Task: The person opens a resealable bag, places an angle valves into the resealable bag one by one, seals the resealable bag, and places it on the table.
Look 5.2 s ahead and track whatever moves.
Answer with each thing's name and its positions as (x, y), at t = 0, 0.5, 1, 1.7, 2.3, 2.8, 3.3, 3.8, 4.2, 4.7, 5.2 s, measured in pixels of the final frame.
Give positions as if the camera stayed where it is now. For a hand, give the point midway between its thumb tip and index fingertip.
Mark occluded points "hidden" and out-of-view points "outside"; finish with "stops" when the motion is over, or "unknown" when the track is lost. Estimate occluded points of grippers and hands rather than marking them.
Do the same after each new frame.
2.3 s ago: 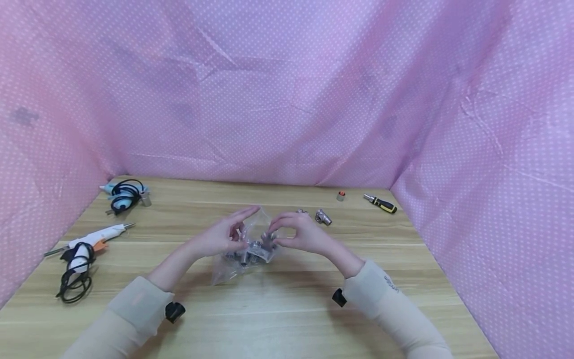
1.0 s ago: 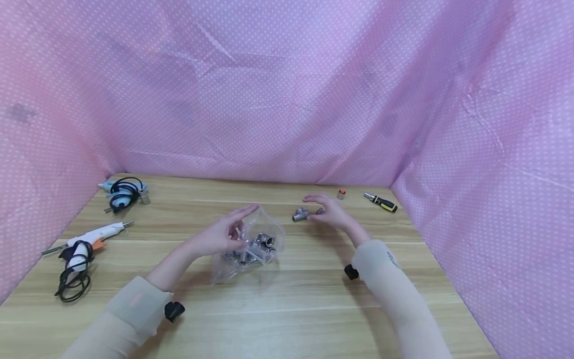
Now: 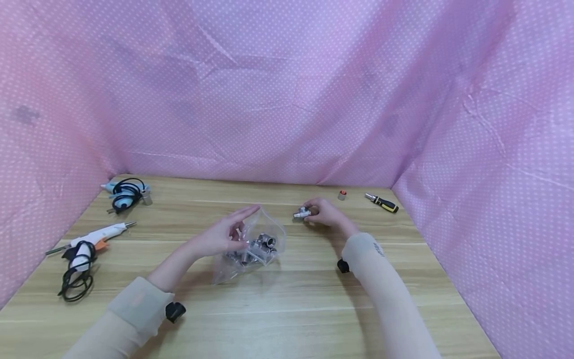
chrome angle valve: (302, 213) (311, 207) (305, 210) (272, 234) hidden hidden hidden hidden hidden hidden hidden
right hand: (302, 216) (310, 209) (306, 211) (273, 234) (271, 235) (304, 219) (326, 214) (323, 217) (322, 217) (320, 217) (316, 210)

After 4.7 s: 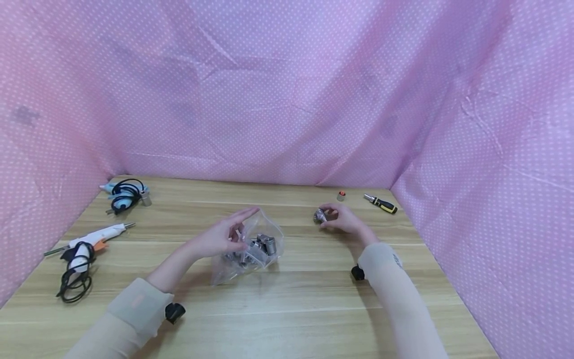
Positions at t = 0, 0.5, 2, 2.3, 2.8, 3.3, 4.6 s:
clear resealable plastic bag: (249, 248) (250, 248) (248, 249) (249, 249) (250, 248) (248, 246) (281, 216)
left hand: (250, 230) (249, 230) (253, 230) (253, 230) (253, 227) (255, 216) (249, 187)
right hand: (319, 217) (315, 211) (269, 243) (275, 256) (269, 264) (278, 253) (322, 189)

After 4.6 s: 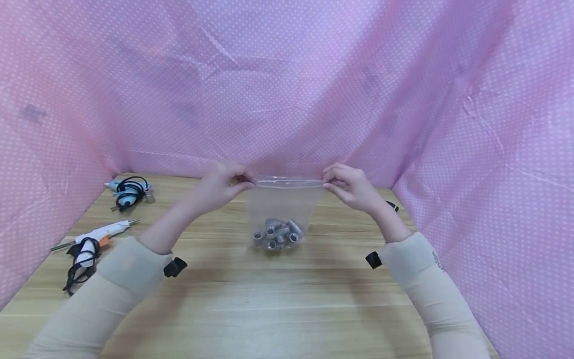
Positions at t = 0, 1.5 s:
left hand: (250, 186) (260, 193)
right hand: (323, 187) (265, 192)

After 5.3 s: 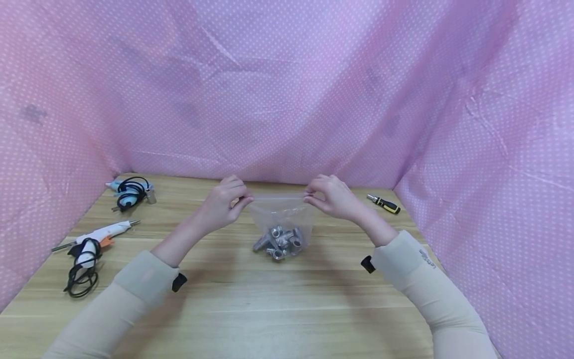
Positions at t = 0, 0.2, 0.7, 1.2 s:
right hand: (302, 200) (307, 200) (316, 199) (319, 198)

